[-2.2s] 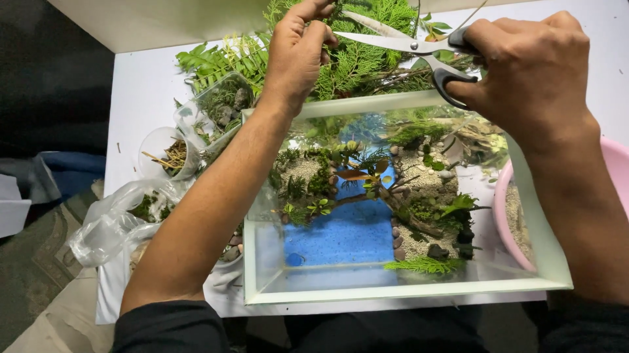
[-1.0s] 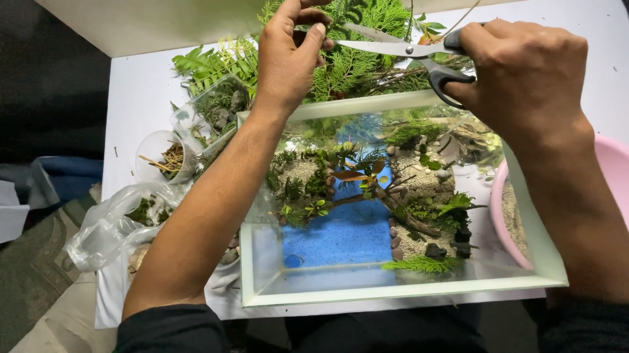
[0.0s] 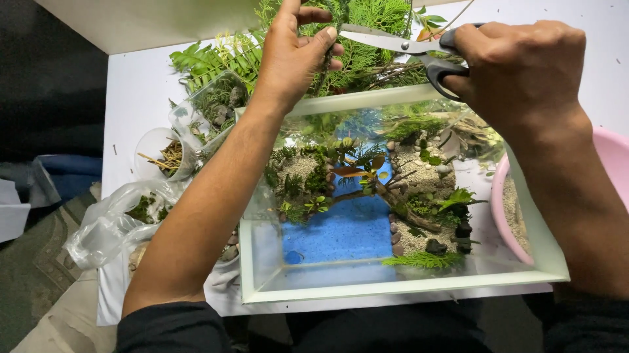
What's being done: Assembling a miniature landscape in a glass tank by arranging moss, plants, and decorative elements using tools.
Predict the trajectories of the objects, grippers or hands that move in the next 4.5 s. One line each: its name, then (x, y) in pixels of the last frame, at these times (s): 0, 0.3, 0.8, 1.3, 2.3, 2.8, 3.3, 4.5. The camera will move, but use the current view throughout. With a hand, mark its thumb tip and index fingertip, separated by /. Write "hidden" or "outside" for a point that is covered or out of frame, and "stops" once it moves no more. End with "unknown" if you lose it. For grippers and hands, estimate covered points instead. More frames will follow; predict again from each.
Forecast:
dark green conifer branch: (332, 39) (333, 45) (340, 42) (343, 42) (342, 6) (347, 6) (354, 8) (338, 10)
left hand: (332, 30)/(323, 11) (335, 25)/(330, 8) (336, 16)/(328, 11) (341, 24)/(330, 31) (328, 17)/(326, 31) (331, 20)/(330, 33) (332, 25)/(330, 42) (320, 18)/(321, 28)
right hand: (454, 52)/(464, 47) (451, 55)/(465, 48) (447, 62)/(460, 46) (451, 61)/(461, 47) (459, 55)/(470, 43) (452, 60)/(469, 50) (453, 63)/(474, 46) (436, 69)/(450, 46)

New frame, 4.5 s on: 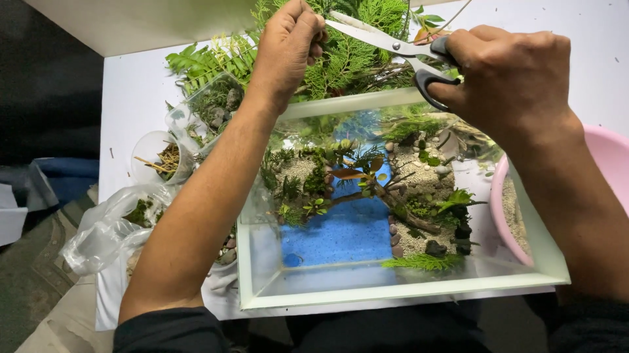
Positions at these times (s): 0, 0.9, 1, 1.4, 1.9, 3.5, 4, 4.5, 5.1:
black-handled scissors: (397, 46) (406, 47) (417, 39) (476, 9) (583, 45) (572, 164) (570, 164) (549, 137) (549, 137)
dark green conifer branch: (334, 12) (338, 25) (333, 23) (359, 46) hidden hidden hidden hidden hidden
small dark green sprig: hidden hidden hidden hidden hidden hidden hidden (356, 34) (388, 54)
left hand: (316, 20)/(317, 30) (318, 22)/(317, 40) (316, 20)/(317, 37) (344, 30)/(319, 54) (333, 28)/(336, 14) unknown
right hand: (435, 71)/(448, 47) (445, 72)/(473, 60) (455, 68)/(477, 49) (499, 50)/(521, 28) (559, 86)/(604, 68) (572, 193)/(595, 182) (582, 187)/(594, 177) (578, 115)/(589, 93) (403, 48)/(402, 51)

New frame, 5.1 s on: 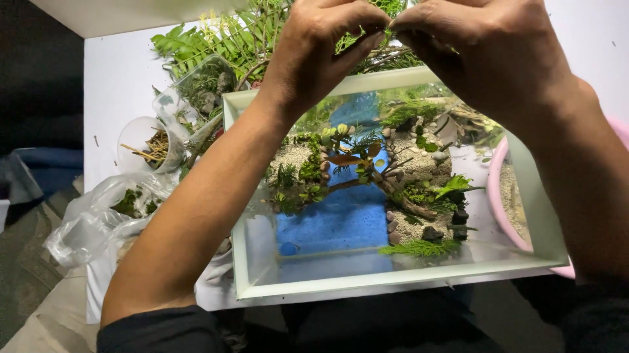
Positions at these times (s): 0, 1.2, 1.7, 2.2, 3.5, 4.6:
small dark green sprig: (387, 31) (476, 156) (485, 150) hidden hidden hidden
left hand: (386, 32)/(386, 28) (466, 165)/(467, 152) (478, 148)/(483, 149) (460, 146)/(464, 141) (438, 150)/(455, 156) (435, 157)/(450, 162)
right hand: (403, 24)/(403, 28) (493, 157)/(488, 150) (497, 152)/(498, 144) (514, 138)/(525, 108) (563, 127)/(566, 115) (562, 134)/(564, 121)

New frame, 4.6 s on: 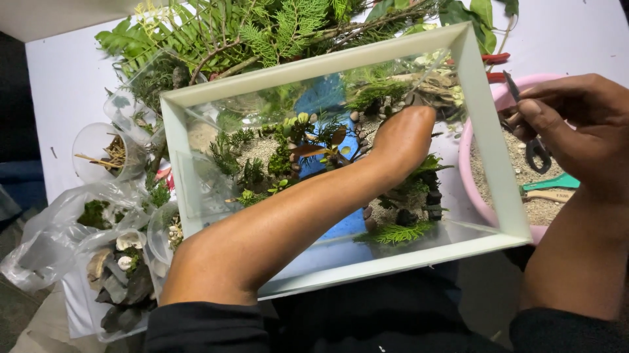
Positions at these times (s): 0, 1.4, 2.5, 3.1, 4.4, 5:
right hand: (525, 104)/(526, 89) (526, 107)/(515, 98) (524, 107)/(509, 99) (526, 105)/(516, 99) (533, 109)/(526, 103) (534, 111)/(523, 104)

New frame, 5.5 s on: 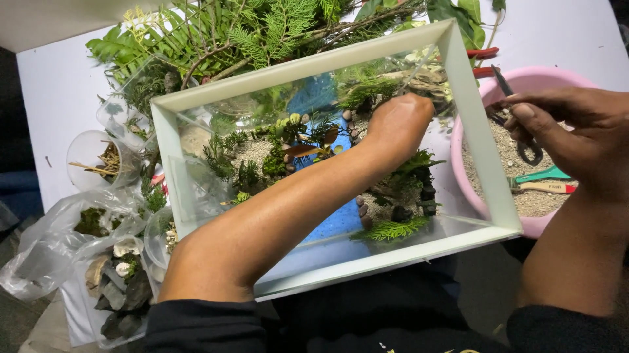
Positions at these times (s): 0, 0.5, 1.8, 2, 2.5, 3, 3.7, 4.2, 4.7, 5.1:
left hand: (400, 121)/(414, 126) (413, 117)/(417, 124) (403, 131)/(418, 136) (401, 130)/(417, 131) (403, 129)/(418, 134) (408, 123)/(417, 128) (406, 124)/(419, 127) (402, 128)/(416, 134) stops

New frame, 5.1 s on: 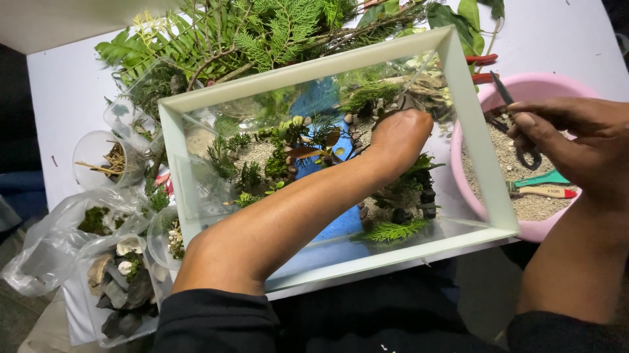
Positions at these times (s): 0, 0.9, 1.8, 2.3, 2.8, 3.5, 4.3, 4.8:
left hand: (401, 133)/(417, 139) (408, 125)/(419, 131) (410, 122)/(420, 132) (410, 131)/(420, 137) (406, 132)/(420, 138) (406, 126)/(422, 130) (416, 142)/(415, 149) (416, 137)/(420, 138)

